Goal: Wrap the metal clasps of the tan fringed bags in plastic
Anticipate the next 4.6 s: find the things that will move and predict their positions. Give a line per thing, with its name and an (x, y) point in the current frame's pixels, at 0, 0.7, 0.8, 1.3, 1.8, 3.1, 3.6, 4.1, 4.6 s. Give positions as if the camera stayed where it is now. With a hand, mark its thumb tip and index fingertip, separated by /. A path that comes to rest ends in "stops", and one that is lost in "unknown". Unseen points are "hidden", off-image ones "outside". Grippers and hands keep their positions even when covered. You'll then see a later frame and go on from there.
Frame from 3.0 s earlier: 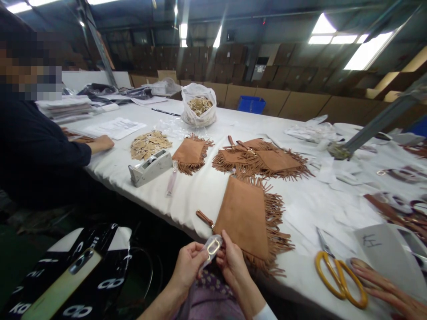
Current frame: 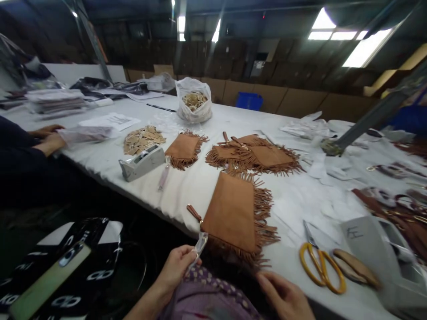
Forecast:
left hand: (200, 248)/(201, 254) (198, 248)/(202, 251) (199, 245)/(201, 253) (202, 249)/(201, 260) (202, 251)/(201, 260) (202, 256)/(200, 258) (212, 238)/(213, 232) (229, 241)/(231, 237) (234, 234)/(230, 247)
right hand: (246, 271)/(245, 277) (200, 244)/(203, 259) (200, 244)/(204, 260) (202, 251)/(208, 271) (224, 252)/(223, 263) (201, 226)/(198, 221) (224, 241)/(223, 231) (287, 225)/(283, 223) (304, 225)/(302, 232)

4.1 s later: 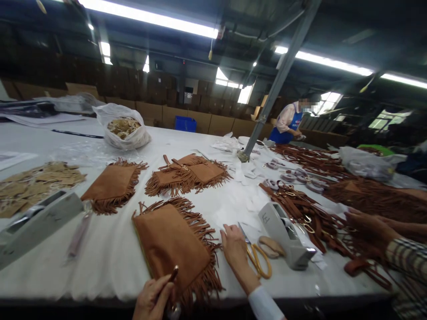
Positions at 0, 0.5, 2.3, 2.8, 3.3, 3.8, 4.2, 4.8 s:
tan fringed bag with wrist strap: (172, 244) (173, 244) (170, 240) (169, 240) (168, 236) (172, 246) (173, 243) (172, 240)
small translucent plastic sheet: hidden (228, 220) (203, 256) (197, 259) (194, 257) outside outside (165, 315)
left hand: (172, 283)/(176, 275) (175, 273)/(174, 290) (184, 278)/(184, 296) (185, 279)/(183, 297) (187, 279)/(182, 266) (149, 305)/outside outside (170, 290)/(165, 316)
right hand: (222, 233)/(220, 231) (233, 226)/(233, 232) (199, 257)/(198, 262) (193, 260)/(194, 274) (185, 270)/(184, 275) outside (182, 302)/(168, 290) (182, 301)/(169, 289)

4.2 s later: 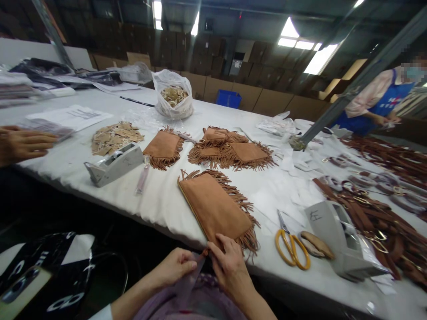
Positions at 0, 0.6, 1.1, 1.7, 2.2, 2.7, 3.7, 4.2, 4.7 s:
small translucent plastic sheet: (191, 276) (204, 258) (203, 260) (201, 254) (205, 253) (197, 270) hidden hidden (205, 261)
left hand: (203, 261)/(196, 272) (210, 243)/(204, 259) (205, 242)/(206, 251) (208, 253)/(208, 252) (199, 259)/(208, 251) (194, 276)/(195, 278) unknown
right hand: (219, 256)/(209, 243) (219, 255)/(209, 242) (207, 251)/(206, 255) (206, 250)/(207, 256) (209, 249)/(207, 255) (205, 251)/(207, 262) (389, 273)/(374, 269) (400, 272)/(390, 274) (383, 305)/(382, 314)

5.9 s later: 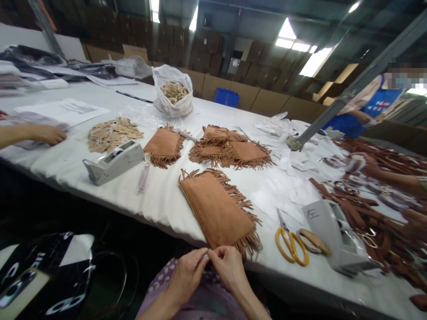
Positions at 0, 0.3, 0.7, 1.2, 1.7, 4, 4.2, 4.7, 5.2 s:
tan fringed bag with wrist strap: (218, 134) (218, 134) (218, 134) (218, 134) (218, 134) (218, 134) (218, 134) (220, 134) (239, 138)
left hand: (206, 257)/(212, 250) (207, 256)/(212, 252) (212, 252)/(212, 258) (207, 250)/(209, 255) (208, 253)/(208, 253) (183, 136)/(188, 132) (194, 138)/(201, 134) (202, 139)/(202, 140) (224, 145)/(217, 153)
right hand: (211, 248)/(212, 263) (213, 254)/(211, 259) (212, 255)/(217, 250) (217, 256)/(212, 252) (217, 254)/(214, 249) unknown

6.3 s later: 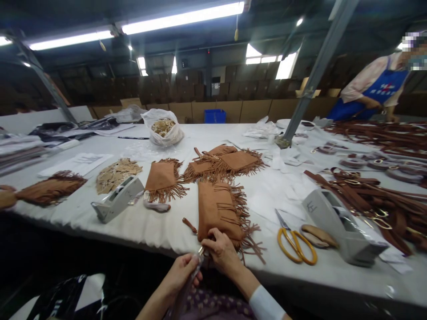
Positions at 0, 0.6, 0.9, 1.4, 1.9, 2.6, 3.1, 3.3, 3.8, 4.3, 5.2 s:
left hand: (201, 253)/(201, 264) (205, 241)/(206, 249) (207, 239)/(203, 250) (204, 242)/(202, 251) (206, 241)/(204, 242) (199, 232)/(198, 237) (197, 257)/(195, 264) (196, 258)/(195, 265) (195, 254)/(197, 257) (197, 257)/(200, 257) unknown
right hand: (208, 246)/(202, 246) (211, 242)/(204, 243) (214, 249)/(208, 241) (206, 250)/(202, 240) (206, 243)/(202, 247) (192, 250)/(197, 259) (197, 240)/(201, 250) (202, 233)/(203, 247) (196, 248)/(199, 259) (196, 241)/(199, 257) (379, 235)/(375, 245)

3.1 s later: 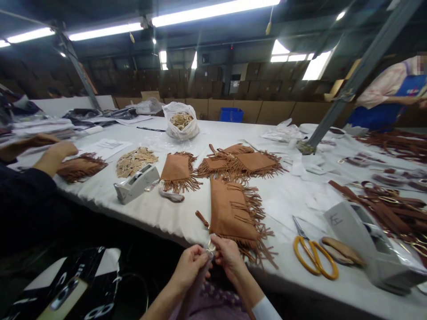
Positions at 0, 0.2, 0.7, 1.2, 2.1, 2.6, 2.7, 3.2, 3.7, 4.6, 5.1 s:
right hand: (211, 234)/(213, 245) (216, 228)/(216, 242) (209, 242)/(211, 253) (209, 235)/(212, 251) (426, 263)/(418, 274) outside unknown

